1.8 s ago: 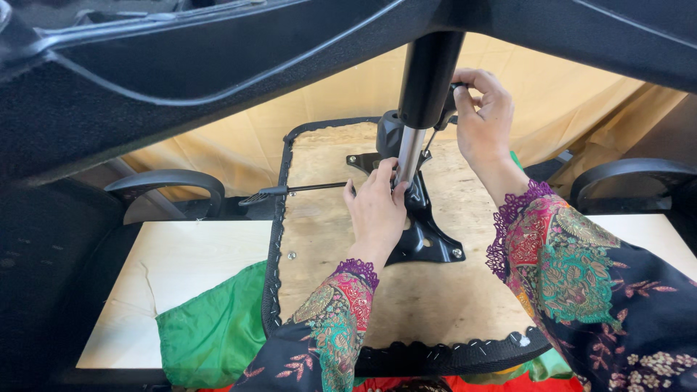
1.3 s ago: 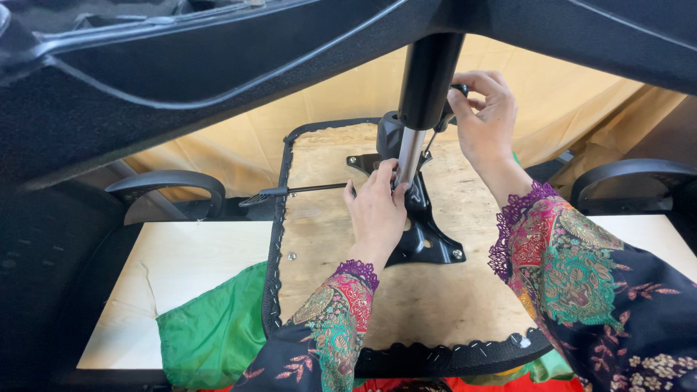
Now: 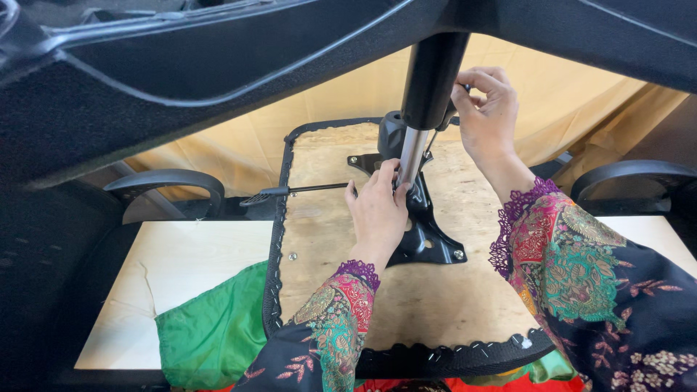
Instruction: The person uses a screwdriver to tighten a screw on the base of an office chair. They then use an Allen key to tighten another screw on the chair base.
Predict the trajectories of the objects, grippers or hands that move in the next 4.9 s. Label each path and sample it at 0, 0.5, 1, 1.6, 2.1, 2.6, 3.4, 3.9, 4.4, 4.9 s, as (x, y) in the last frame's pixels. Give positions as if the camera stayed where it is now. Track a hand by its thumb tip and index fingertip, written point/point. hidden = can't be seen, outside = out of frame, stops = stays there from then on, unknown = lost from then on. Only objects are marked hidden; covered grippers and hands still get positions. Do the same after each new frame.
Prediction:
right hand: (455, 87)/(450, 82) (446, 87)/(448, 80) (463, 83)/(454, 75) (462, 86)/(454, 77) (457, 89)/(453, 82) (453, 93)/(458, 79) (458, 91)/(460, 80) (468, 90)/(463, 76) (473, 92)/(464, 80) (466, 91)/(461, 80)

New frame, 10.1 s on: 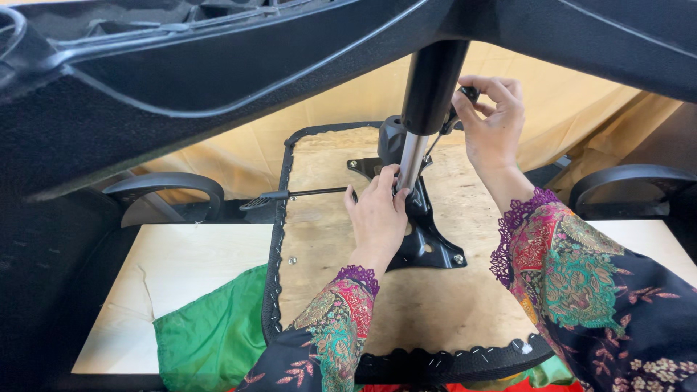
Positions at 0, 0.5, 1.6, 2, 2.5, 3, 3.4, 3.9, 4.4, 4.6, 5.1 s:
right hand: (460, 96)/(460, 83) (467, 91)/(466, 77) (475, 89)/(465, 77) (463, 92)/(460, 79) (459, 89)/(460, 75) (457, 90)/(454, 80) (463, 92)/(458, 83) (461, 91)/(460, 81) (462, 93)/(461, 82) (465, 92)/(461, 80) (457, 91)/(456, 80)

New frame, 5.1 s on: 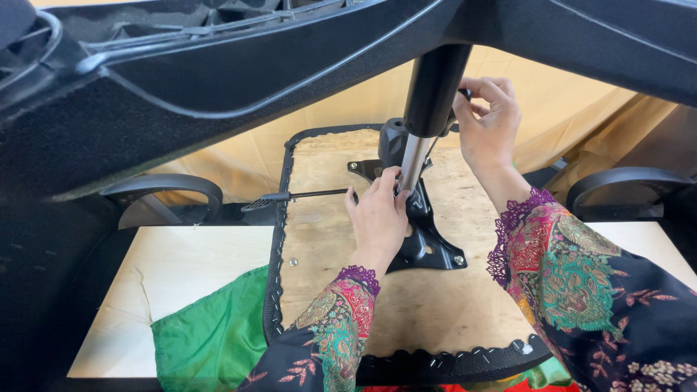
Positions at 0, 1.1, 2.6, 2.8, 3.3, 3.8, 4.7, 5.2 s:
right hand: (457, 95)/(455, 84) (464, 96)/(462, 84) (456, 94)/(453, 84) (468, 95)/(461, 83) (471, 94)/(462, 80) (461, 94)/(462, 82) (475, 97)/(468, 84) (468, 93)/(467, 84)

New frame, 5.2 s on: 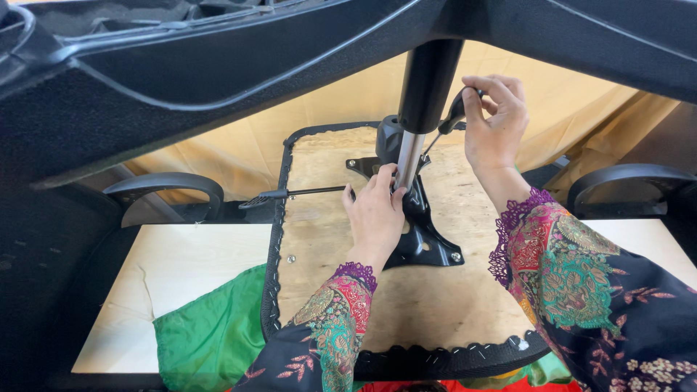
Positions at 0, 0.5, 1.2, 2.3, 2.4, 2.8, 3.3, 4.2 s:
black-handled screwdriver: (451, 120) (449, 119) (450, 118) (486, 138) (489, 154) (463, 203) (453, 210) (457, 211)
right hand: (467, 90)/(465, 81) (463, 91)/(462, 79) (466, 94)/(460, 85) (497, 139)/(510, 123) (497, 159)/(511, 146) (465, 223)/(482, 216) (452, 234)/(469, 223) (433, 149)/(437, 147)

